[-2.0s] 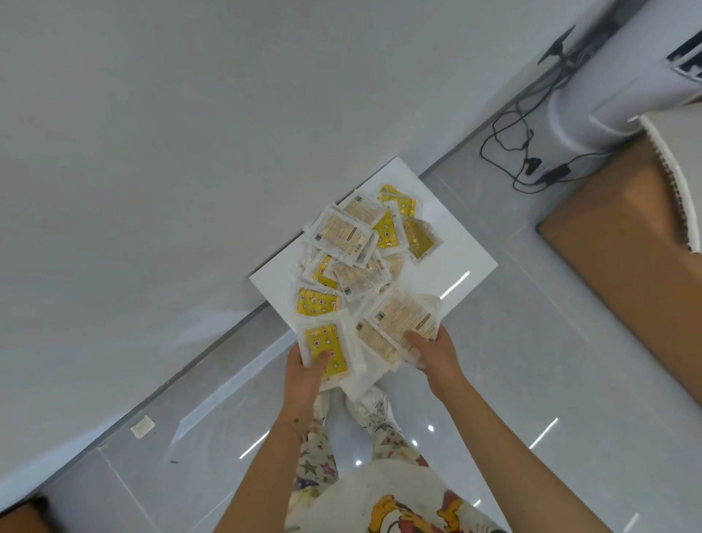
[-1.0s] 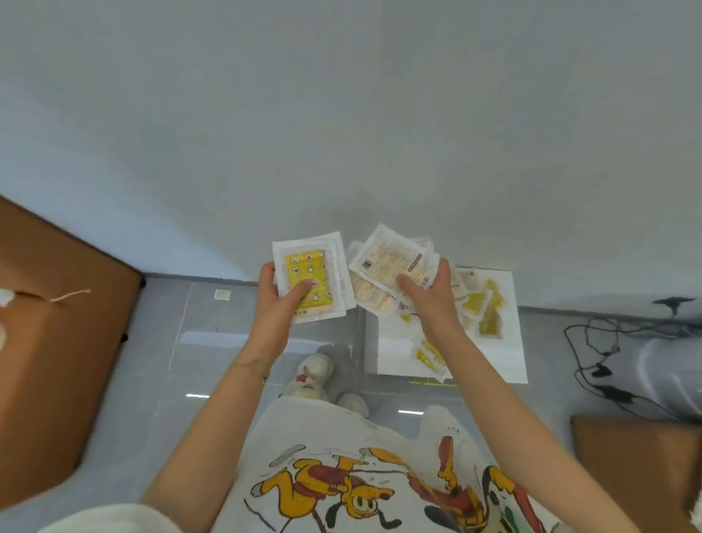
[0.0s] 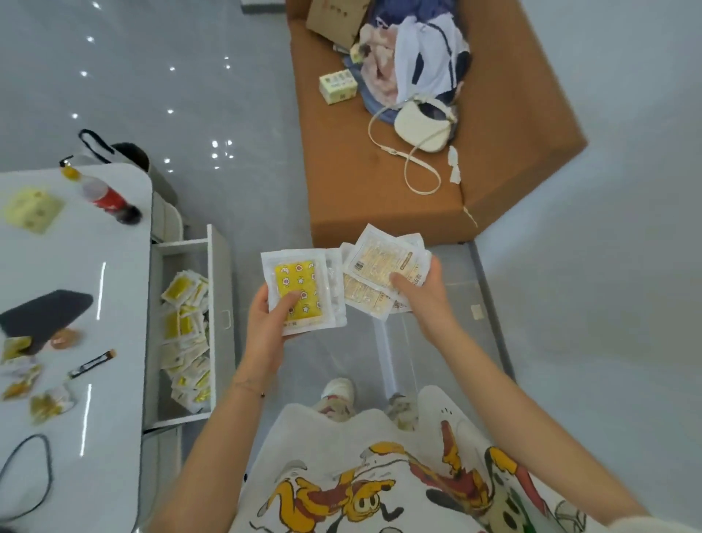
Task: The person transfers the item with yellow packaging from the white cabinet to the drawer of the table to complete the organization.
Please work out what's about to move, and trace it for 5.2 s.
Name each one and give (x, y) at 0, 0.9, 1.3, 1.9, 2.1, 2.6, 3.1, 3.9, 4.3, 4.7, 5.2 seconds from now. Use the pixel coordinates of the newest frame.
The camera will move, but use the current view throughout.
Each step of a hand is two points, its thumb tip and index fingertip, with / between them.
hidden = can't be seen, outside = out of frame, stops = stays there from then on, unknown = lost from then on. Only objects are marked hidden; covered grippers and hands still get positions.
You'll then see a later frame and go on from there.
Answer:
bunch of yellow and white packets: (301, 290) (140, 387) (197, 385) (186, 390) stops
bunch of white-backed yellow packets: (382, 270) (171, 287) (186, 336) (181, 350) (184, 358) stops
left hand: (299, 292)/(293, 277) (106, 382)/(99, 382) (176, 383)/(173, 386) (172, 385)/(151, 399) (141, 385)/(114, 400) (124, 410)/(91, 434) (138, 528)/outside outside outside outside outside
right hand: (392, 276)/(410, 254) (158, 276)/(155, 258) (175, 335)/(173, 323) (173, 351)/(155, 338) (151, 354)/(128, 348) (103, 395)/(57, 397) (122, 511)/outside outside outside outside outside

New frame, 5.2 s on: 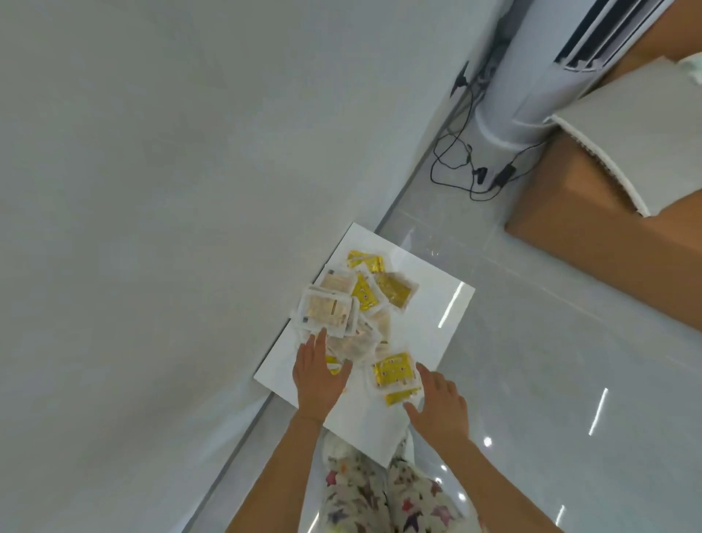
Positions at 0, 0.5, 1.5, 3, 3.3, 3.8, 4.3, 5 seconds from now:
bunch of white-backed yellow packets: (327, 311) (327, 311) (303, 309) outside outside hidden hidden hidden
bunch of yellow and white packets: (395, 375) (392, 373) (388, 357) (256, 492) outside outside hidden hidden
left hand: (351, 358)/(321, 330) (368, 333)/(336, 302) (290, 316)/(286, 295) outside outside unknown
right hand: (405, 397)/(421, 360) (384, 375)/(422, 348) (387, 356)/(402, 333) (257, 482)/(246, 423) outside outside unknown

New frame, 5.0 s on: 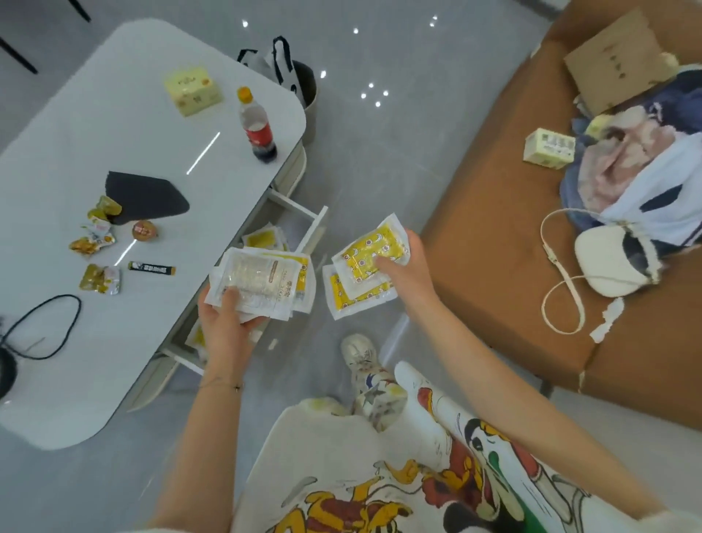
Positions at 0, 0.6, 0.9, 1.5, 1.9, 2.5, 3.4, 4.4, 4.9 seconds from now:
bunch of white-backed yellow packets: (261, 282) (246, 293) (241, 277) (246, 277) (246, 277) (246, 277) hidden hidden hidden
bunch of yellow and white packets: (366, 265) (282, 249) (267, 235) (258, 235) (258, 235) hidden hidden hidden hidden
left hand: (235, 292)/(226, 278) (234, 296)/(227, 294) (227, 280)/(217, 282) (232, 277)/(220, 272) (211, 277)/(182, 271) (200, 387)/(147, 388) outside outside outside
right hand: (375, 260)/(388, 235) (281, 247)/(294, 231) (267, 233)/(276, 219) (256, 244)/(255, 223) (238, 248)/(219, 216) (238, 321)/(199, 288) outside outside outside

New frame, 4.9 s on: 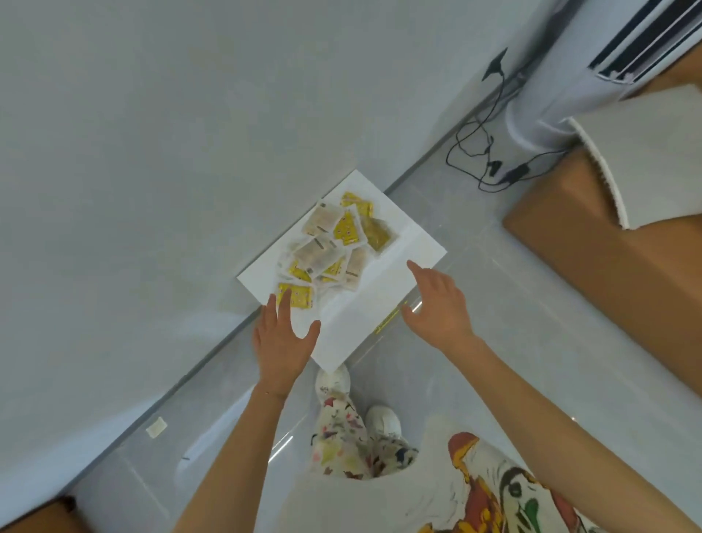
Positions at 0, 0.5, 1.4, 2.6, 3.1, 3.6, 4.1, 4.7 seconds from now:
bunch of white-backed yellow packets: (317, 255) (317, 255) (305, 254) (267, 255) (262, 278) (215, 347) outside outside
bunch of yellow and white packets: (349, 229) (349, 229) (360, 233) (366, 232) (353, 237) (290, 261) outside outside
left hand: (318, 320)/(285, 291) (311, 277)/(283, 259) (302, 257)/(290, 257) (254, 259)/(241, 247) (245, 282)/(229, 276) (197, 366)/(168, 371) outside outside
right hand: (402, 302)/(414, 259) (356, 258)/(371, 234) (359, 241)/(373, 239) (365, 239)/(374, 234) (353, 243)/(358, 236) (290, 261)/(292, 228) outside outside

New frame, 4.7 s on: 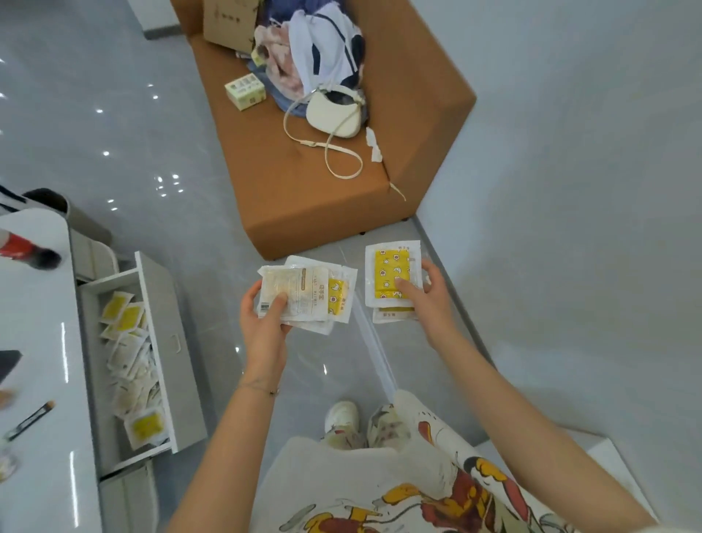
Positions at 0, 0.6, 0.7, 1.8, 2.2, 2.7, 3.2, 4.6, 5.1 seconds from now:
bunch of white-backed yellow packets: (304, 293) (160, 297) (137, 314) (133, 416) (139, 418) (140, 422) (140, 422) hidden hidden
bunch of yellow and white packets: (393, 277) (219, 233) (192, 237) (115, 370) (121, 386) (83, 397) (83, 397) hidden hidden
left hand: (284, 296)/(267, 281) (137, 309)/(115, 310) (114, 328)/(92, 332) (119, 428)/(114, 435) (131, 426)/(117, 437) (39, 435)/(15, 453) outside outside outside
right hand: (396, 281)/(412, 263) (218, 234)/(224, 214) (192, 238)/(195, 218) (110, 369)/(109, 358) (120, 387)/(111, 377) (49, 387)/(14, 391) outside outside outside

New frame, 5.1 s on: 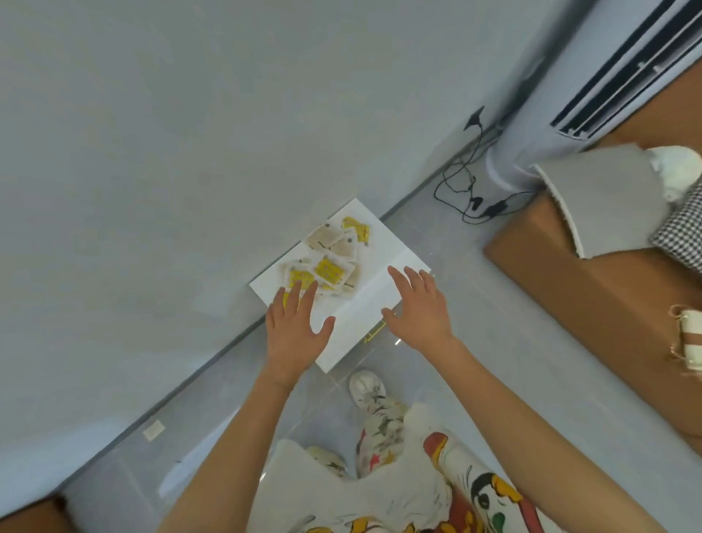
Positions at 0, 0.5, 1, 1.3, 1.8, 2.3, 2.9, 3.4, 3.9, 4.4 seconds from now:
bunch of yellow and white packets: (299, 280) (299, 280) (299, 281) (302, 286) (301, 299) (299, 312) (283, 318) (229, 404) outside outside
bunch of yellow and white packets: (331, 270) (331, 270) (331, 270) (331, 272) (349, 278) (369, 281) (360, 274) (283, 324) (190, 486) outside
left hand: (331, 316)/(312, 282) (299, 299)/(281, 285) (300, 275)/(267, 282) (301, 280)/(280, 282) (297, 293)/(286, 294) (297, 313)/(290, 306) (279, 319)/(267, 313) (223, 406)/(203, 405) outside outside
right hand: (385, 306)/(395, 265) (345, 286)/(359, 264) (331, 273)/(360, 264) (334, 277)/(362, 263) (353, 281)/(360, 282) (372, 283)/(378, 277) (369, 273)/(371, 264) (287, 311)/(287, 299) (190, 473)/(184, 458) outside

